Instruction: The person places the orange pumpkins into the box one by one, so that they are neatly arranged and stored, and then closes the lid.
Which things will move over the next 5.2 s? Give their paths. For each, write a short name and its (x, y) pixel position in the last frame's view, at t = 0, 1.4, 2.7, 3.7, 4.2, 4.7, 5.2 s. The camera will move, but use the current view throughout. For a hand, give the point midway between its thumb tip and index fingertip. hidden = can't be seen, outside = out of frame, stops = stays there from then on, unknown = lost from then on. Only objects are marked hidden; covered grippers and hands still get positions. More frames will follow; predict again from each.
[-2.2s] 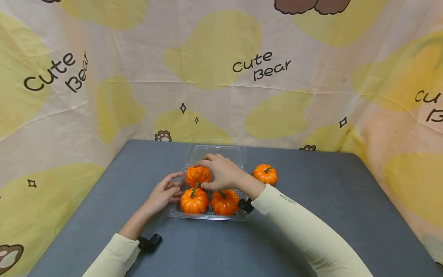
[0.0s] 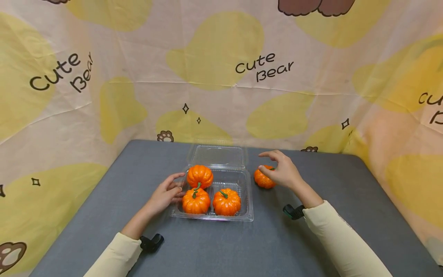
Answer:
small orange pumpkin: (265, 177) (266, 177) (257, 165) (234, 173) (232, 176) stops
right hand: (256, 163) (265, 173) (255, 164) (231, 174) (229, 178) stops

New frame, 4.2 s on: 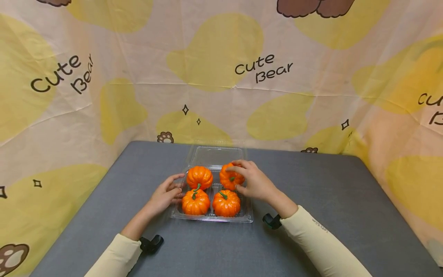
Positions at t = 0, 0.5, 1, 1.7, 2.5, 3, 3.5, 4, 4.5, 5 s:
right hand: (229, 179) (229, 178) (228, 178) (225, 181) (226, 184) (245, 159) stops

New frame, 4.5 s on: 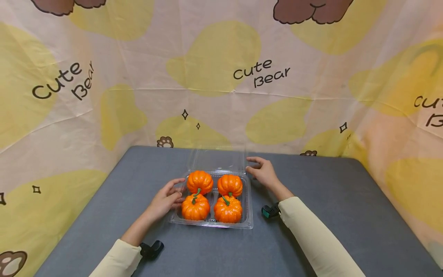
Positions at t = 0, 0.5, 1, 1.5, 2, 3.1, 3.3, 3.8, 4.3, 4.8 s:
left hand: (180, 186) (181, 186) (180, 188) (180, 187) (179, 186) (170, 186) (167, 189) (170, 198) (172, 204) (172, 211)
right hand: (244, 163) (244, 161) (246, 158) (248, 155) (249, 157) (254, 179) (252, 186) (248, 201) (250, 220) (247, 224)

